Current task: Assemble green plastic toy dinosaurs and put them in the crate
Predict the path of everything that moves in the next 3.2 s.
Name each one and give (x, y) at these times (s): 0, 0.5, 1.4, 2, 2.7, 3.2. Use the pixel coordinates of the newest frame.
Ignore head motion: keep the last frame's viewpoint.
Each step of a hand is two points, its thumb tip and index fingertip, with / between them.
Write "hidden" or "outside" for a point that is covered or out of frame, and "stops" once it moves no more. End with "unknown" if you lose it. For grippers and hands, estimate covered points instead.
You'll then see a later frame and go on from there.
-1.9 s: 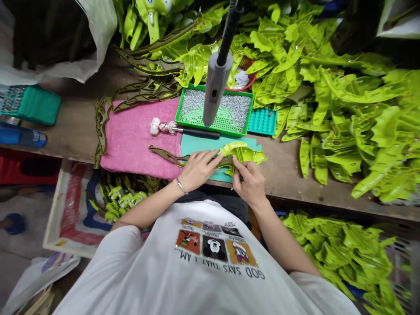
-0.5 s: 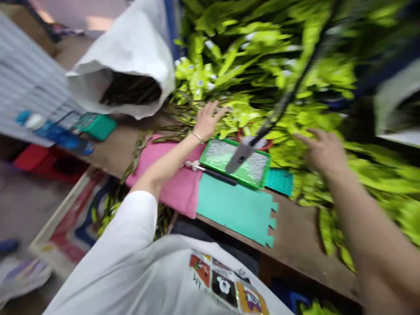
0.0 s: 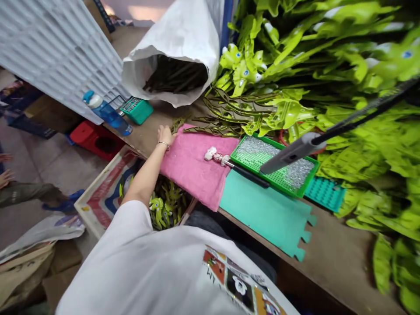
olive dinosaur spine strip: (173, 128) (187, 115) (253, 202) (249, 206) (251, 205) (247, 204)
left hand: (182, 133)/(171, 129) (177, 140)/(170, 120) (244, 209)/(257, 196) (238, 209)/(254, 202) (245, 213)/(261, 206) (255, 217)/(268, 209)
right hand: (296, 173)/(301, 162) (238, 212)/(238, 196) (281, 229)/(284, 233) (297, 240)/(291, 222) (287, 234)/(298, 228) (279, 234)/(291, 221)

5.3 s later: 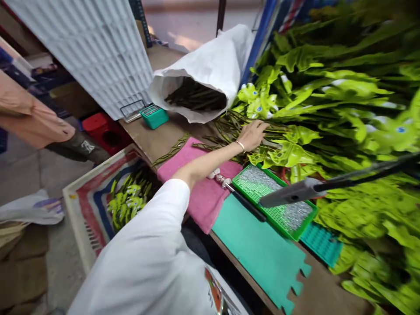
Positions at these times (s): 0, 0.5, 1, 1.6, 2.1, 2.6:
lime green dinosaur body half: hidden hidden (330, 302) (283, 267) (294, 276) (294, 273)
olive dinosaur spine strip: (171, 152) (178, 140) (190, 143) (229, 213) (223, 222) (228, 220)
left hand: (257, 134)/(263, 126) (180, 149)/(174, 144) (190, 154)/(184, 134) (232, 213)/(229, 205) (254, 262)/(268, 250) (258, 259)/(272, 249)

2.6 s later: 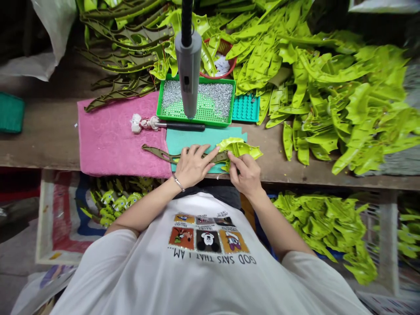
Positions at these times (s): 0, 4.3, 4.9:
lime green dinosaur body half: (236, 151) (175, 33) hidden
lime green dinosaur body half: hidden (219, 148) (228, 141)
right hand: (233, 163)/(225, 154) (233, 157)/(228, 155) (229, 154)/(225, 147)

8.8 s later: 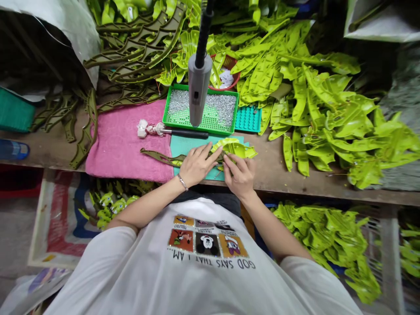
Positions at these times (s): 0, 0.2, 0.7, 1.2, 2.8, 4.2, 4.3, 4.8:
lime green dinosaur body half: (233, 150) (233, 149) (234, 150) (191, 165) (191, 10) hidden hidden hidden
olive dinosaur spine strip: (176, 161) (176, 160) (177, 155) (125, 170) (123, 12) hidden hidden hidden
lime green dinosaur body half: hidden hidden hidden hidden (212, 161) (216, 158) (216, 159) (224, 154)
olive dinosaur spine strip: (87, 131) (87, 131) (87, 131) (87, 131) outside (163, 155) (171, 157) (172, 168)
left hand: (216, 162)/(221, 148) (215, 161)/(221, 148) (215, 162)/(222, 148) (161, 172)/(170, 156) outside (193, 158)/(197, 143) (200, 162)/(205, 147) (203, 170)/(207, 156)
right hand: (225, 164)/(221, 157) (225, 164)/(221, 156) (224, 164)/(219, 156) (324, 120)/(324, 107) (230, 149)/(225, 136) (228, 157)/(228, 152) (229, 158)/(226, 152) (227, 164)/(218, 156)

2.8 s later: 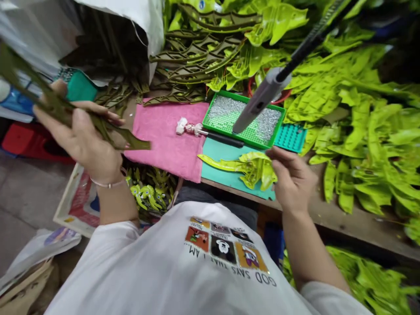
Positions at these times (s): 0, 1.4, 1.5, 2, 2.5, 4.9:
lime green dinosaur body half: (253, 169) (254, 167) (253, 168) (265, 165) (264, 164) outside
olive dinosaur spine strip: (72, 112) (202, 152) (209, 155) (206, 166) (204, 164) (217, 10)
left hand: (70, 111)/(51, 83) (228, 162)/(233, 148) (234, 167)/(241, 154) (232, 176)/(239, 163) (228, 173)/(239, 163) (122, 102)/(116, 98)
right hand: (274, 161)/(270, 147) (264, 169)/(265, 164) (265, 170)/(262, 163) (261, 175)/(252, 165) (256, 176)/(249, 166) (240, 177)/(231, 167)

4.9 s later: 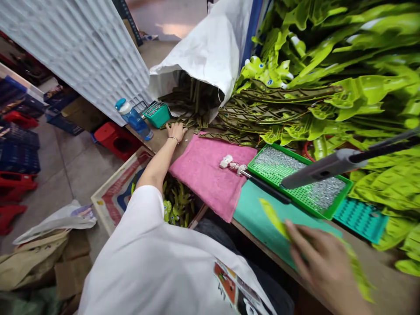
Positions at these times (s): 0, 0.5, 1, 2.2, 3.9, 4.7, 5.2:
lime green dinosaur body half: (322, 249) (294, 240) (300, 242) (312, 245) hidden hidden hidden
olive dinosaur spine strip: (184, 125) (189, 152) (211, 177) (245, 202) hidden hidden hidden
lime green dinosaur body half: hidden hidden hidden hidden outside (386, 277) (324, 254)
olive dinosaur spine strip: hidden (187, 133) (187, 133) (187, 133) hidden (182, 132) (181, 146)
left hand: (186, 128)/(182, 124) (178, 166)/(175, 161) (227, 185)/(229, 170) (264, 226)/(284, 224) (333, 84)/(338, 65) (191, 126)/(183, 126) (191, 146)/(178, 138)
right hand: (282, 236)/(277, 220) (317, 242)/(313, 236) (276, 240)/(274, 242) (300, 257)/(299, 237) outside unknown

